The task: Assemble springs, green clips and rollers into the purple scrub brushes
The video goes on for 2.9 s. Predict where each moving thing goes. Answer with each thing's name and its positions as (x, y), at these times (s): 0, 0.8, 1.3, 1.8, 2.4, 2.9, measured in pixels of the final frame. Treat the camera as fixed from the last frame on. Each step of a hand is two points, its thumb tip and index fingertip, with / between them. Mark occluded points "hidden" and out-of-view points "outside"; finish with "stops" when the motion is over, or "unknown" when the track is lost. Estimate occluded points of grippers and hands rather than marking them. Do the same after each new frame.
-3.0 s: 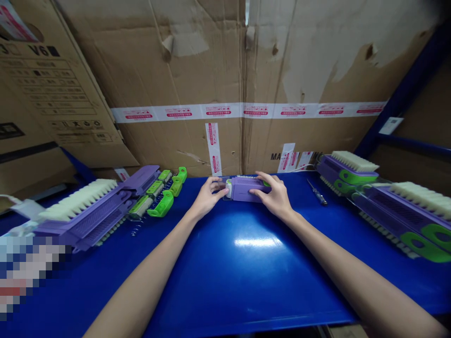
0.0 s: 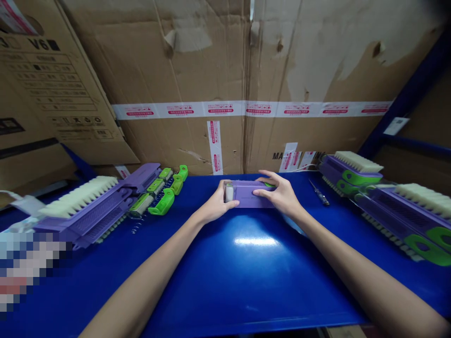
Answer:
clear plastic roller cover: (229, 192) (228, 196) (225, 194) (218, 192) (227, 195) (226, 192)
left hand: (241, 200)/(235, 184) (233, 184)/(229, 186) (231, 180)/(230, 185) (221, 175)/(220, 180) (231, 180)/(231, 183) (233, 182)/(227, 176)
right hand: (253, 191)/(257, 172) (256, 185)/(259, 175) (261, 180)/(260, 174) stops

